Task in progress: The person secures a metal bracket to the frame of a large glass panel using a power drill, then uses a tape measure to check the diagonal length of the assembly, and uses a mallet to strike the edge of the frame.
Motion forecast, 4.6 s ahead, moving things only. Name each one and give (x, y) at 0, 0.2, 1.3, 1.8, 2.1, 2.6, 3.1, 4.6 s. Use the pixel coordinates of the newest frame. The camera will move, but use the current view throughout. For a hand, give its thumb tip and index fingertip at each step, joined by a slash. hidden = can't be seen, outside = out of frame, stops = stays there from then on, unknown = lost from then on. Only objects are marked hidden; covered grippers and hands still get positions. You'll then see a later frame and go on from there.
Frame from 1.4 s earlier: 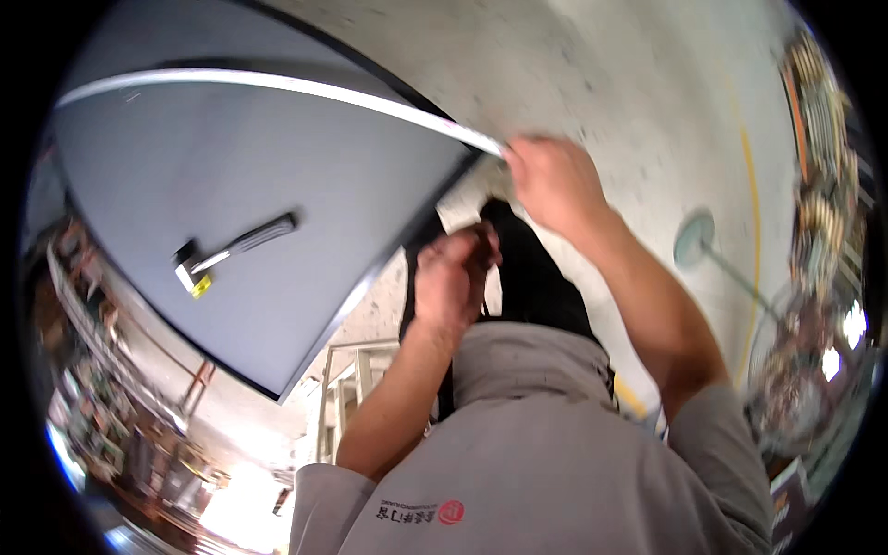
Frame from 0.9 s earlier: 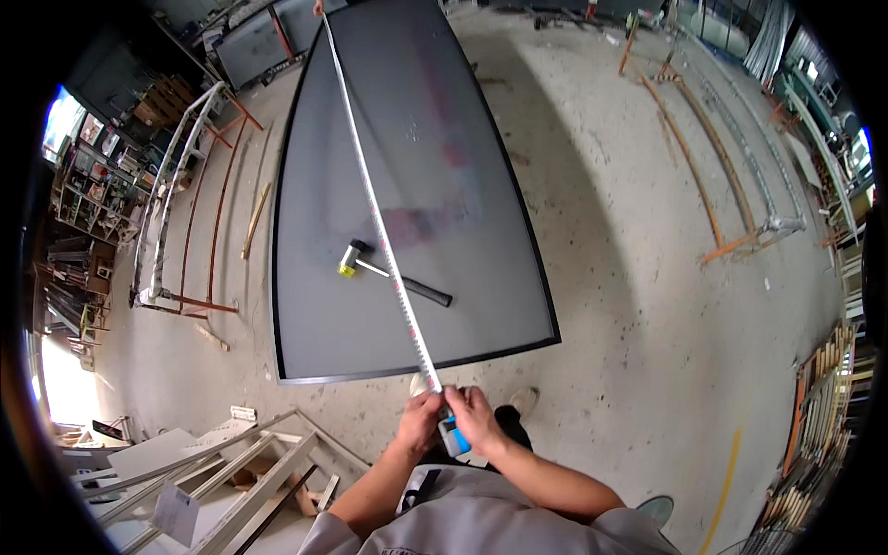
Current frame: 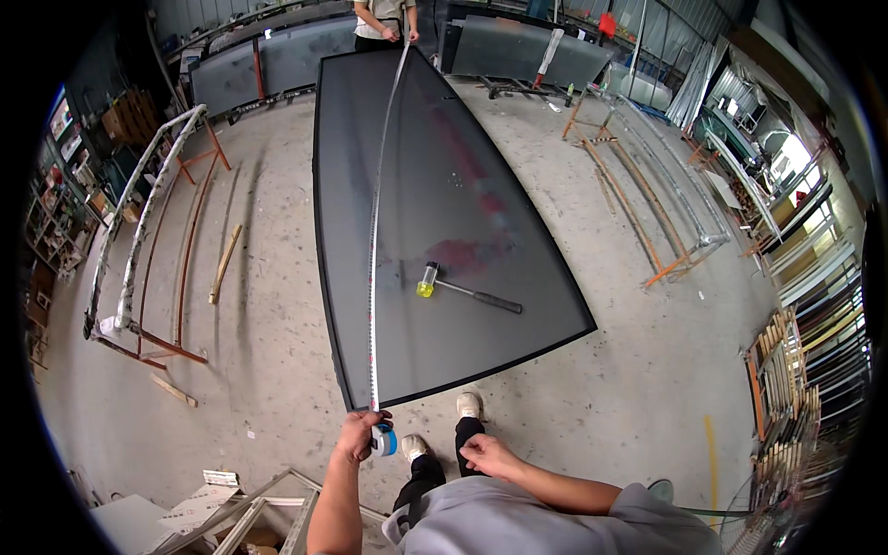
blue and silver tape measure: (383, 440) (373, 429) (356, 458) (358, 459) (359, 458) (359, 458) (360, 455) (522, 433)
left hand: (380, 414)/(387, 417) (369, 404)/(377, 409) (352, 432)/(357, 443) (354, 430)/(359, 444) (353, 430)/(358, 443) (351, 431)/(356, 442) (350, 428)/(356, 440) (501, 423)/(502, 438)
right hand: (462, 451)/(465, 452) (456, 447)/(459, 447) (461, 435)/(466, 434) (459, 437)/(464, 435) (461, 439)/(466, 437) (462, 439)/(466, 438) (460, 439)/(466, 436) (519, 403)/(513, 410)

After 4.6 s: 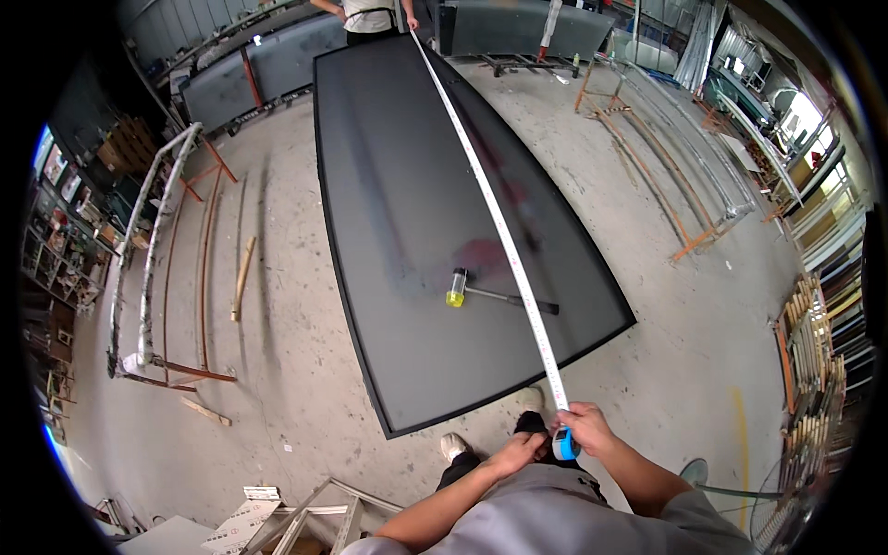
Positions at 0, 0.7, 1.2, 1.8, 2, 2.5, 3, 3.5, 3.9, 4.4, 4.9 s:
blue and silver tape measure: (563, 444) (629, 392) (634, 354) (638, 359) (643, 354) (644, 358) (647, 357) (645, 363) (652, 336) (601, 329) (562, 392)
left hand: (542, 435)/(543, 449) (468, 410)/(470, 408) (464, 416)/(468, 411) (462, 411)/(470, 407) (471, 409)/(473, 402) (474, 401)/(485, 395) (474, 400)/(484, 395) (489, 401)/(486, 393) (513, 392)/(516, 393) (517, 377)/(523, 374) (483, 404)/(494, 399)
right hand: (560, 413)/(554, 421) (620, 368)/(621, 373) (624, 330)/(629, 336) (629, 337)/(634, 343) (635, 331)/(637, 339) (637, 333)/(638, 343) (637, 333)/(639, 343) (638, 342)/(639, 349) (636, 313)/(631, 320) (581, 308)/(573, 314) (528, 386)/(526, 395)

